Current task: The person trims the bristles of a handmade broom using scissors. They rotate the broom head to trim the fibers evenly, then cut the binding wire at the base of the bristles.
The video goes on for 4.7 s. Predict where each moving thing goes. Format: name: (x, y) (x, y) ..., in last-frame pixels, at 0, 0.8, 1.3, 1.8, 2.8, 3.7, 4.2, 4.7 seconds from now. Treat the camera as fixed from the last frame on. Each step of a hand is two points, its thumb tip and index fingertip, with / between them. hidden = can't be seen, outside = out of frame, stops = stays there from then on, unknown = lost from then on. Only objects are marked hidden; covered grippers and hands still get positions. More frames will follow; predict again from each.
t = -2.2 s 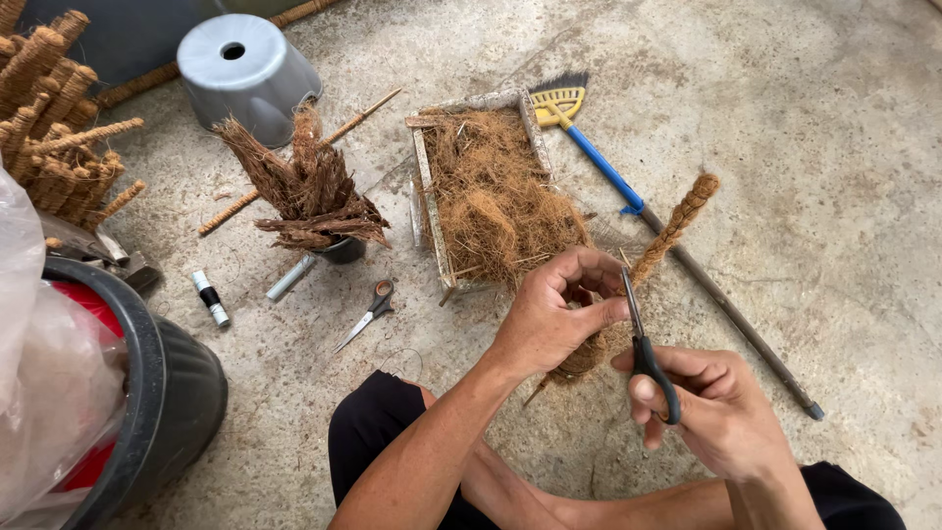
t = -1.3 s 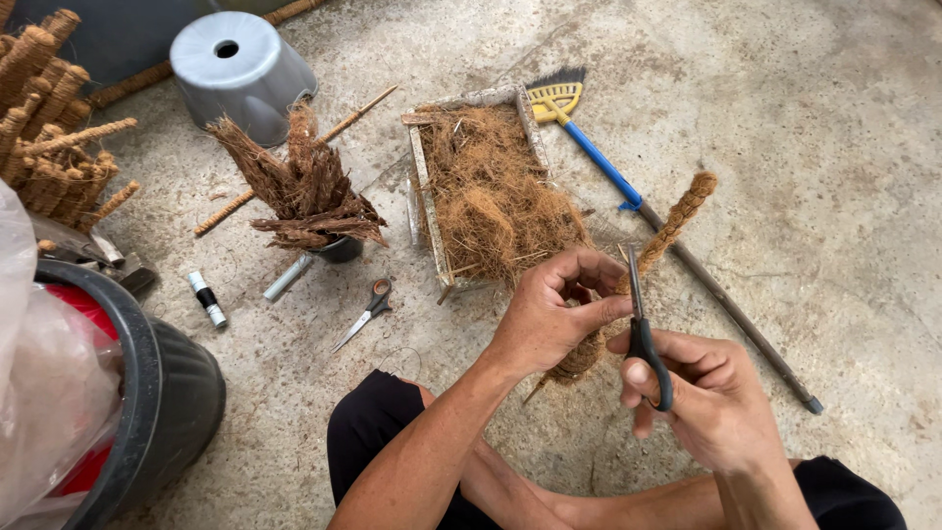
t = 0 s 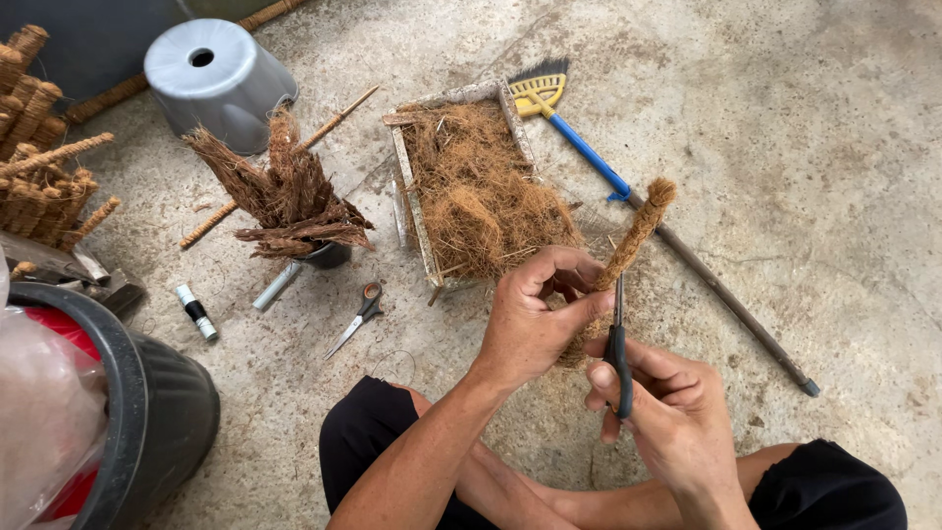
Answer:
large black-handled scissors: (617, 331) (624, 329) (636, 330) (637, 319) (633, 316) (624, 320) (607, 339) (606, 338)
right hand: (605, 372)/(591, 349) (607, 371)/(593, 343) (617, 377)/(604, 335) (617, 365)/(606, 329) (612, 363)/(601, 330) (604, 367)/(598, 332) (591, 379)/(577, 355) (589, 379)/(578, 353)

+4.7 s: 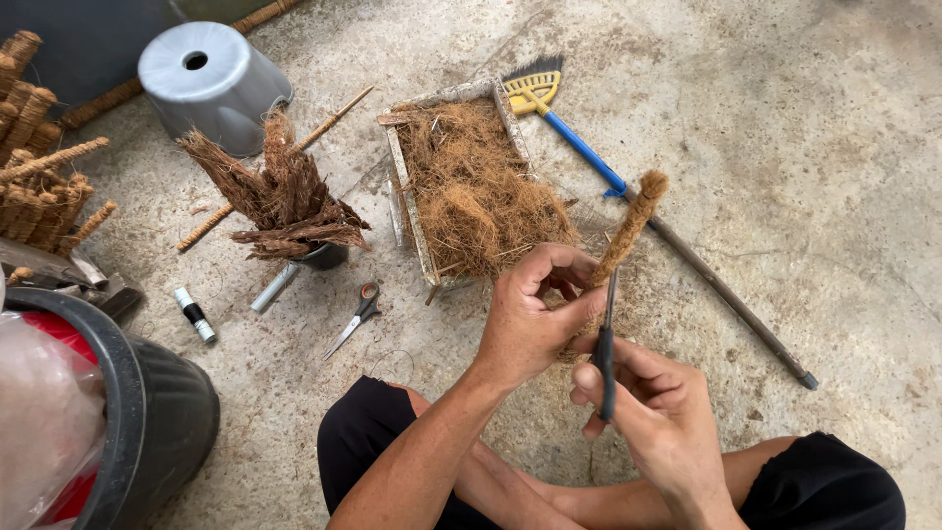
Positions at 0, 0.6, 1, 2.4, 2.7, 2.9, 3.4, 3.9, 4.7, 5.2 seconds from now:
large black-handled scissors: (605, 333) (610, 331) (607, 329) (597, 343) (595, 335) (600, 339) (600, 340) (602, 342) (600, 335) (616, 358)
left hand: (611, 296)/(597, 270) (607, 296)/(597, 269) (603, 296)/(595, 267) (598, 295)/(590, 271) (592, 298)/(589, 267) (596, 300)/(589, 268) (596, 298)/(590, 273) (600, 298)/(587, 276) stops
right hand: (588, 375)/(577, 349) (597, 367)/(581, 349) (592, 364)/(576, 346) (580, 371)/(571, 349) (581, 366)/(564, 348) (587, 371)/(582, 347) (587, 372)/(578, 353) (591, 375)/(574, 357) (589, 371)/(576, 350) (632, 389)/(593, 378)

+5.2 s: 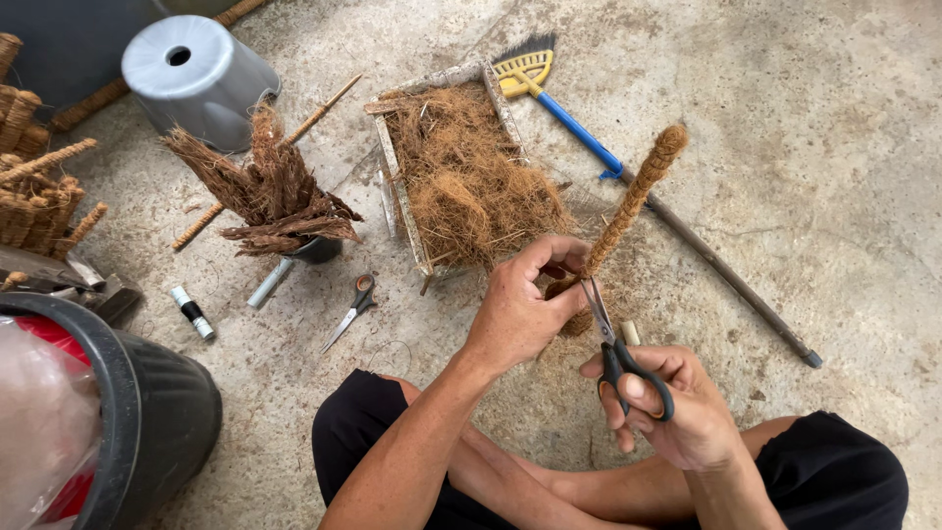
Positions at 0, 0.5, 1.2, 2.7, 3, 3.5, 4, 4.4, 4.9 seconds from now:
right hand: (628, 376)/(590, 365) (613, 365)/(591, 356) (611, 369)/(585, 357) (598, 375)/(583, 356) (596, 373)/(581, 357) (616, 373)/(591, 356) (604, 376)/(587, 357) (598, 370)/(583, 351) (588, 388)/(575, 368)

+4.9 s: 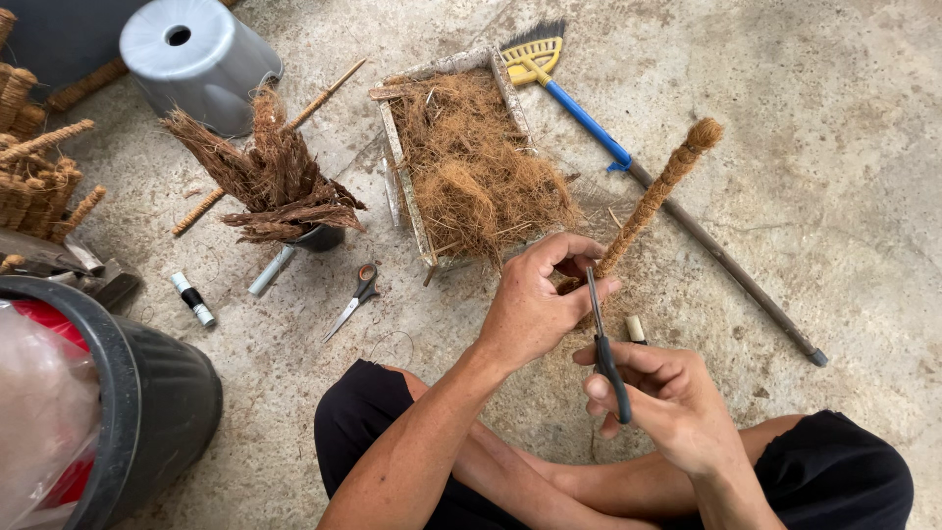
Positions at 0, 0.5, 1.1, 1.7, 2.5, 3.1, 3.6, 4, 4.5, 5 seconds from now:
large black-handled scissors: (601, 342) (604, 324) (602, 328) (594, 330) (616, 317) (612, 335) (608, 314) (612, 317) (613, 315) (616, 309)
right hand: (594, 382)/(580, 361) (596, 361)/(581, 342) (594, 366)/(579, 343) (590, 370)/(578, 343) (603, 346)/(584, 327) (611, 370)/(589, 357) (599, 351)/(587, 331) (602, 354)/(588, 334) (604, 351)/(587, 328) (605, 347)/(591, 324)

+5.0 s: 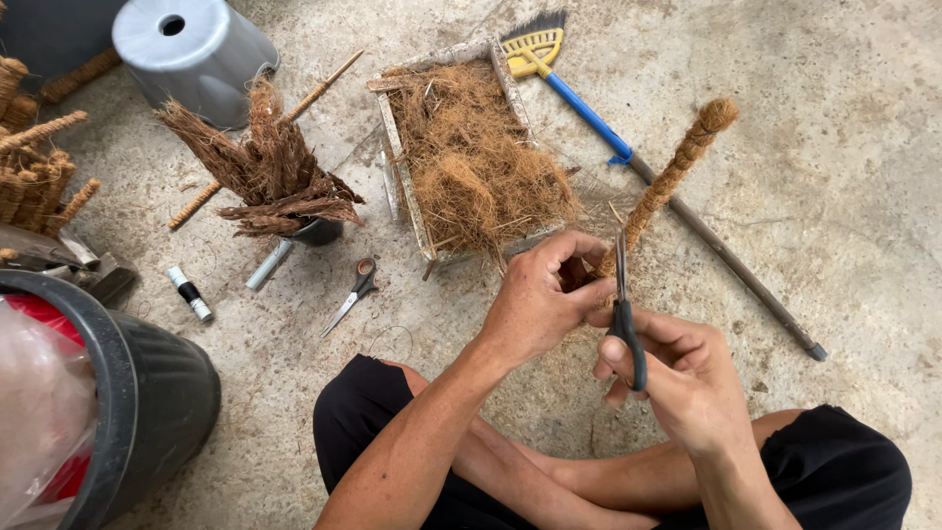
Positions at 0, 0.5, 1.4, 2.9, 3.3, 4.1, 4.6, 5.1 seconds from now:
coconut-fiber-wrapped stick: (642, 215) (642, 217) (663, 219) (658, 217) (656, 220) (656, 217) (658, 220) (651, 217)
large black-handled scissors: (621, 306) (628, 300) (673, 306) (649, 323) (667, 304) (650, 324) (652, 312) (671, 317)
right hand: (609, 345)/(595, 322) (620, 342)/(603, 317) (690, 353)/(647, 326) (650, 373)/(628, 346) (665, 347)/(636, 320) (650, 374)/(628, 342) (653, 354)/(629, 333) (664, 365)/(640, 331)

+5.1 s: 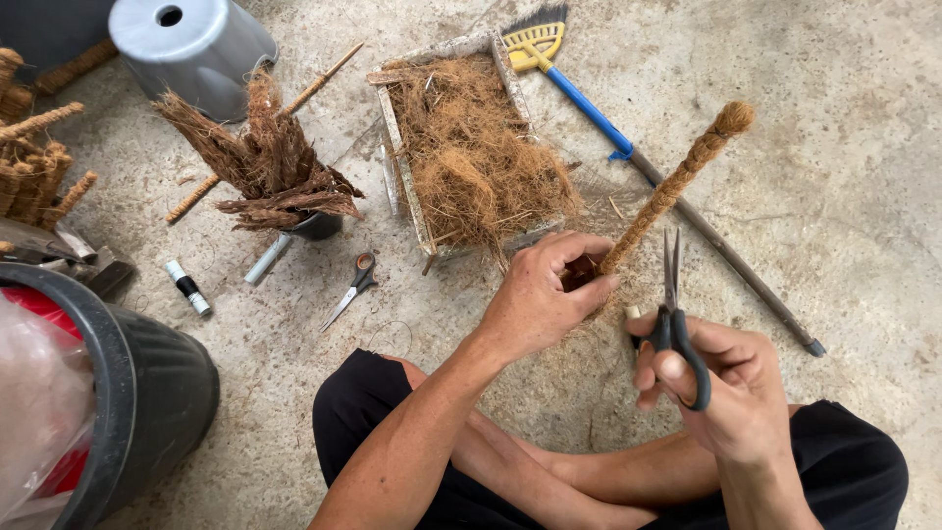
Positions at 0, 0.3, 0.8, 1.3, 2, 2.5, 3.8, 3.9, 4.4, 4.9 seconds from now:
large black-handled scissors: (671, 312) (659, 297) (662, 293) (657, 300) (660, 293) (677, 292) (682, 299) (679, 293) (657, 280) (662, 270)
right hand: (664, 360)/(640, 326) (657, 341)/(631, 315) (658, 335)/(634, 310) (653, 343)/(627, 316) (652, 335)/(629, 313) (672, 340)/(642, 308) (674, 350)/(644, 310) (663, 341)/(639, 300) (631, 326)/(622, 289) (644, 318)/(624, 285)

